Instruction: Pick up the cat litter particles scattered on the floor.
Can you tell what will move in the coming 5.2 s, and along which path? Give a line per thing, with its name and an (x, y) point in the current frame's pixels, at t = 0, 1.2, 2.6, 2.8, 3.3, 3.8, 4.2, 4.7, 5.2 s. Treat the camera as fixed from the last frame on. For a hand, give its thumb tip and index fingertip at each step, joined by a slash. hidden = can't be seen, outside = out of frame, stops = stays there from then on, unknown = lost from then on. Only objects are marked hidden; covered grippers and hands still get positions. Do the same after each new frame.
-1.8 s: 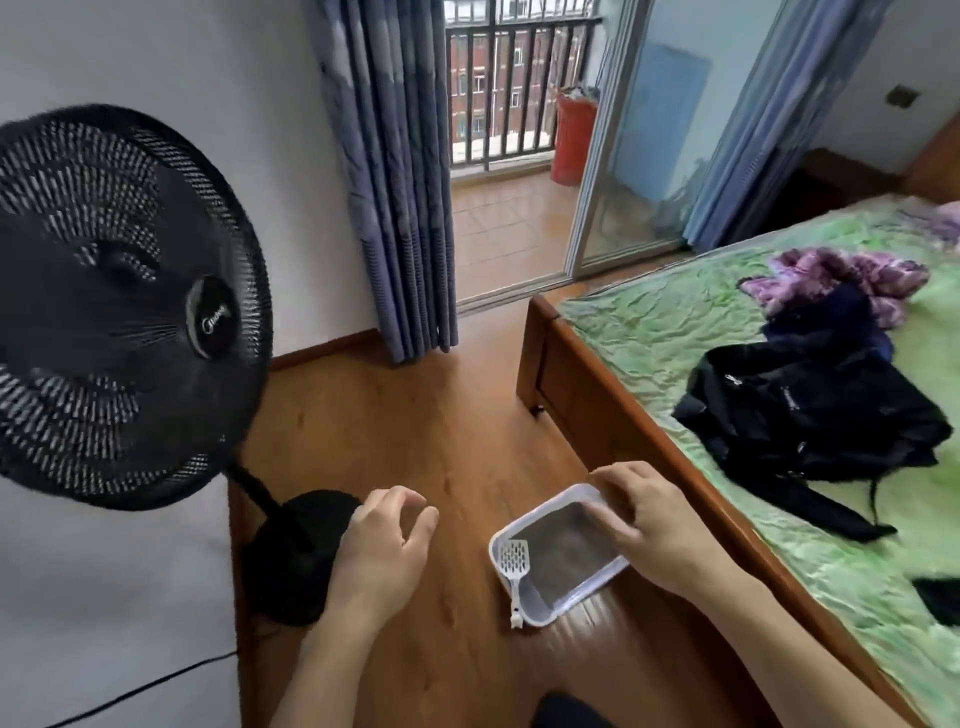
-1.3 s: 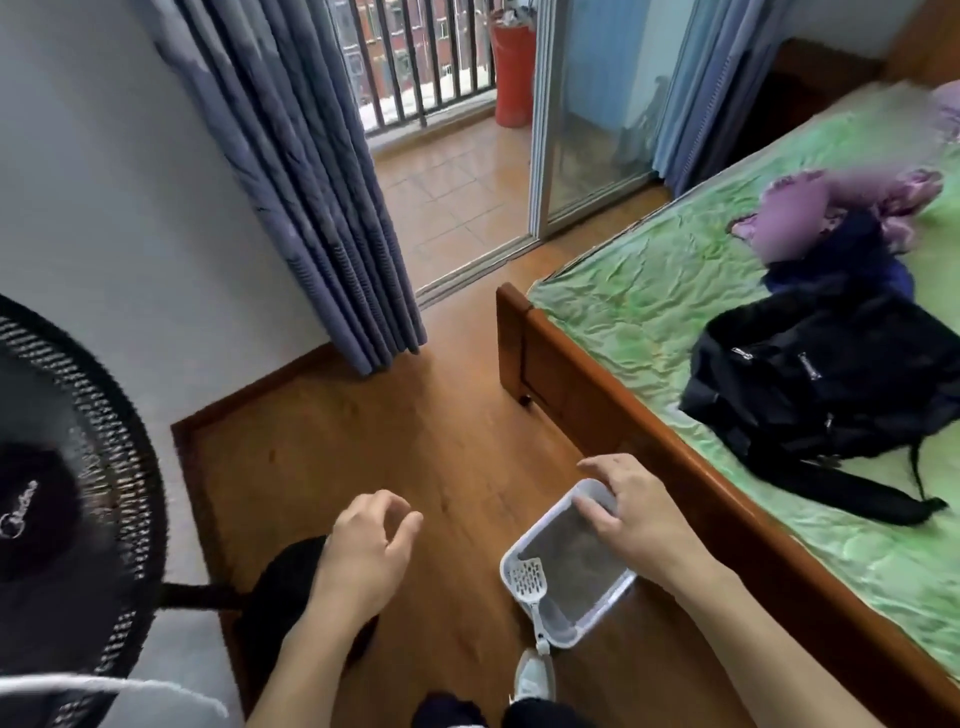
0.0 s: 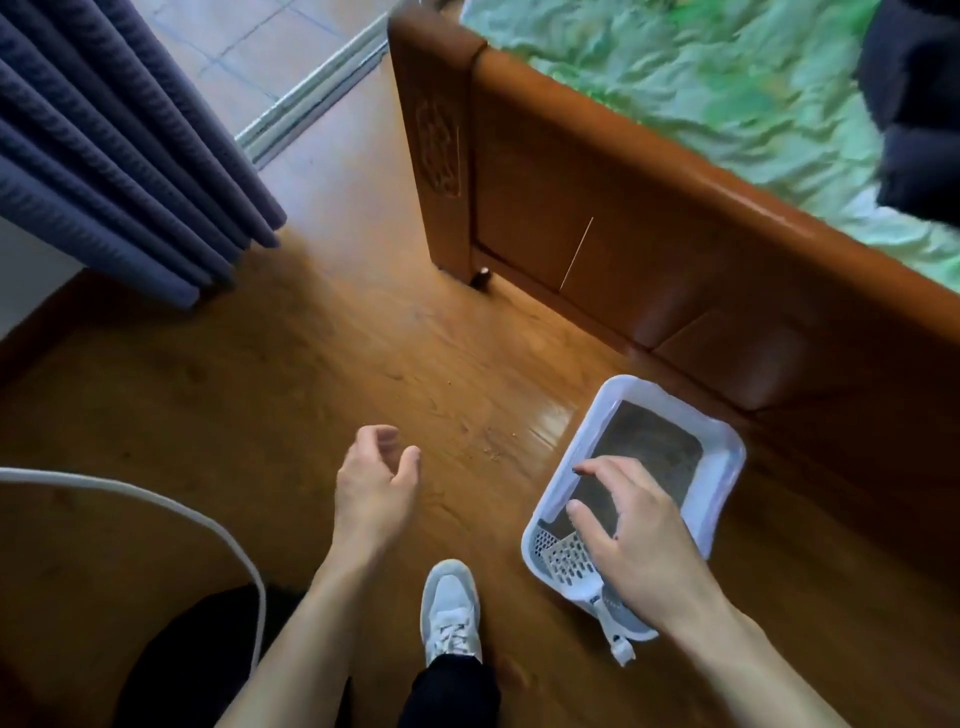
left hand: (414, 444)/(397, 429) (472, 461)/(472, 453) (478, 458)/(481, 457) (479, 468)/(481, 467) (476, 462)/(471, 435) (485, 443)/(477, 411) (485, 427)/(485, 419) (490, 429)/(490, 426) (492, 424)/(487, 426)
right hand: (569, 498)/(568, 460) (549, 472)/(517, 462) (552, 471)/(520, 461) (552, 472)/(522, 462) (549, 468)/(517, 460) (563, 469)/(532, 453) (538, 478)/(512, 459) stops

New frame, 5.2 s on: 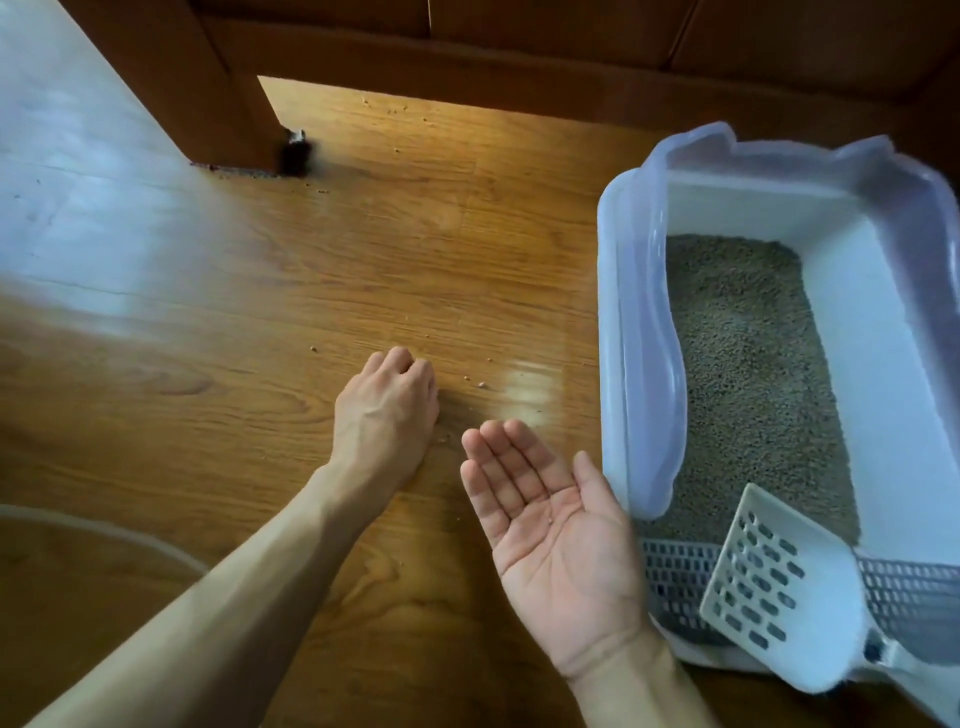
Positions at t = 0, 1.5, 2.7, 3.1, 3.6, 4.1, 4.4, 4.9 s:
small bunch of grey cat litter granules: hidden (572, 541) (556, 557) (561, 554) (533, 524) (549, 537) (564, 537) (560, 534)
left hand: (430, 383)/(421, 391) (485, 374)/(481, 382) (448, 437)/(447, 436) (437, 418)/(434, 427) (515, 486)/(514, 486) (416, 386)/(420, 382) (445, 385)/(440, 387) (412, 368)/(414, 376)
right hand: (573, 443)/(495, 435) (579, 459)/(519, 446) (567, 467)/(507, 456) (572, 465)/(511, 453) (547, 448)/(478, 432) (555, 452)/(490, 438) (566, 451)/(503, 437) (563, 449)/(502, 434)

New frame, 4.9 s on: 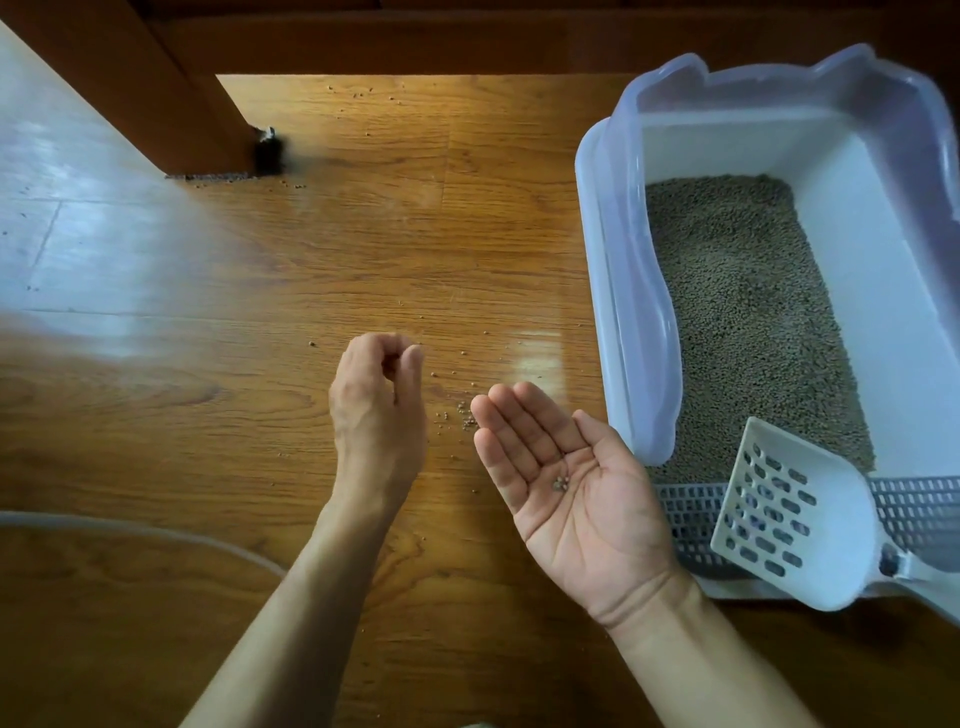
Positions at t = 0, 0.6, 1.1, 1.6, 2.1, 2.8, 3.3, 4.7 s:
small bunch of grey cat litter granules: (561, 483) (563, 479) (575, 511) (576, 508) (579, 503) (583, 497) (581, 503) (562, 490)
left hand: (406, 348)/(410, 355) (449, 407)/(452, 407) (481, 411)/(481, 393) (464, 403)/(460, 411) (548, 481)/(549, 488) (475, 413)/(463, 388) (455, 404)/(448, 414) (465, 446)/(473, 456)
right hand: (563, 408)/(499, 399) (566, 408)/(498, 394) (577, 429)/(518, 428) (579, 427)/(520, 423) (559, 428)/(503, 422) (575, 426)/(510, 412) (577, 427)/(518, 414) (562, 415)/(495, 402)

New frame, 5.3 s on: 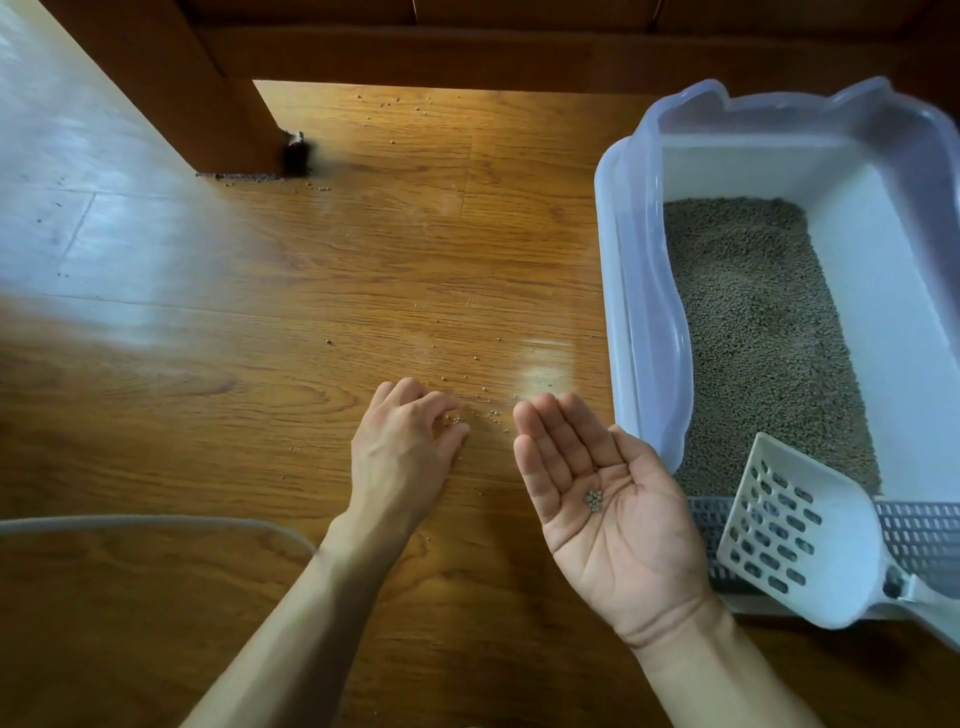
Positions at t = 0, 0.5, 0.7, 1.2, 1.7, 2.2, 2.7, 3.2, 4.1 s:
small bunch of grey cat litter granules: (594, 500) (587, 501) (591, 501) (589, 504) (588, 507) stops
left hand: (466, 418)/(457, 399) (452, 401)/(445, 414) (428, 395)/(432, 403) (563, 474)/(567, 476) (473, 420)/(465, 403) (470, 402)/(464, 416) (534, 440)/(531, 450) (486, 393)/(488, 412) (473, 359)/(470, 373)

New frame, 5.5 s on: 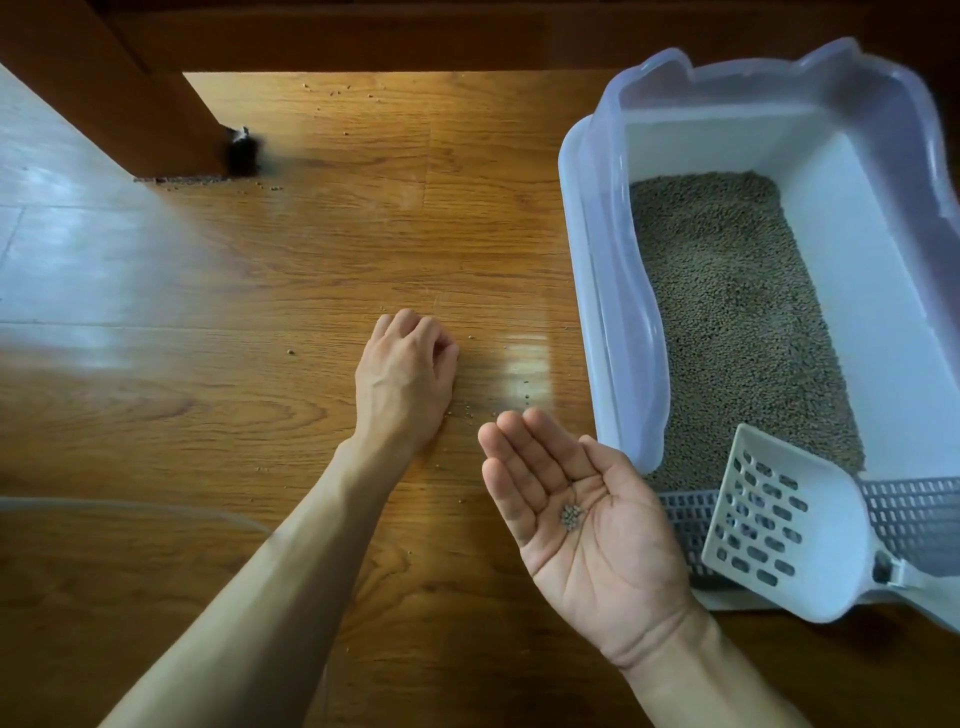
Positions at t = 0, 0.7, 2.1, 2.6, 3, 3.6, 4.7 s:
left hand: (448, 344)/(440, 353) (423, 330)/(427, 346) (367, 358)/(368, 368) (340, 454)/(335, 452) (345, 441)/(340, 449) (554, 513)/(539, 522) (389, 428)/(382, 432)

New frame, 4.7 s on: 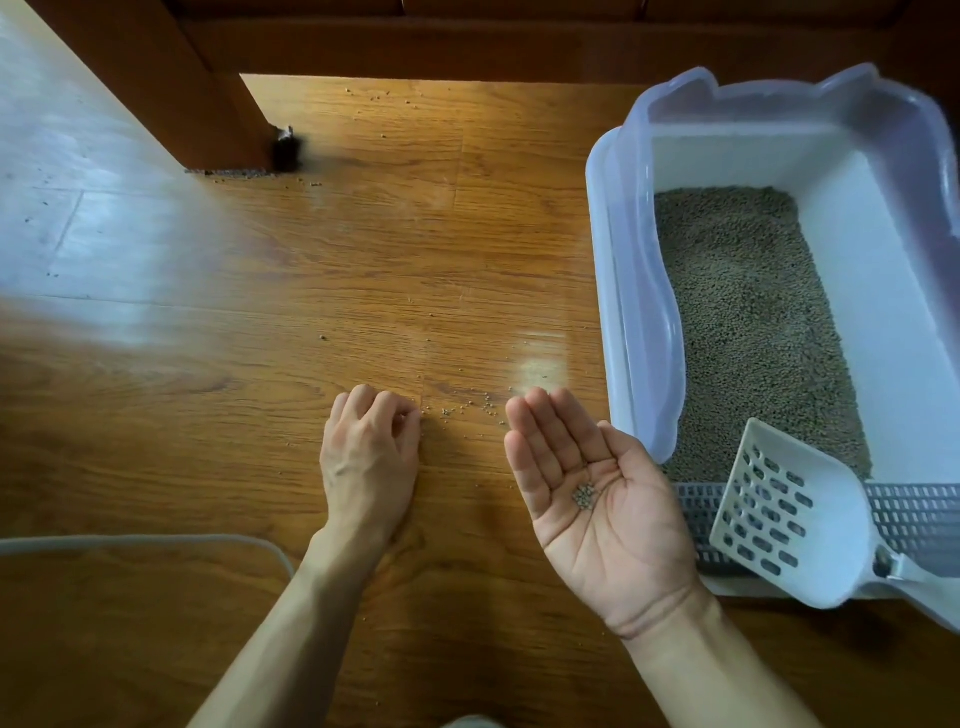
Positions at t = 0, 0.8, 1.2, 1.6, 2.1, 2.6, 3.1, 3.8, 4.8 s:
small bunch of grey cat litter granules: (585, 495) (585, 497) (584, 494) (583, 491) (609, 491) (596, 506) (588, 525) (575, 553) (577, 553)
left hand: (413, 413)/(407, 416) (424, 397)/(420, 405) (564, 468)/(558, 479) (436, 396)/(441, 393) (449, 410)/(441, 412) (428, 392)/(427, 400) (555, 496)/(557, 496) (515, 406)/(515, 396) (531, 397)/(519, 405)
right hand: (585, 423)/(533, 406) (588, 423)/(536, 408) (581, 421)/(532, 407) (583, 426)/(523, 407) (600, 426)/(536, 397) (587, 432)/(523, 414) (571, 435)/(519, 429) (580, 475)/(522, 470) (571, 472)/(519, 472)

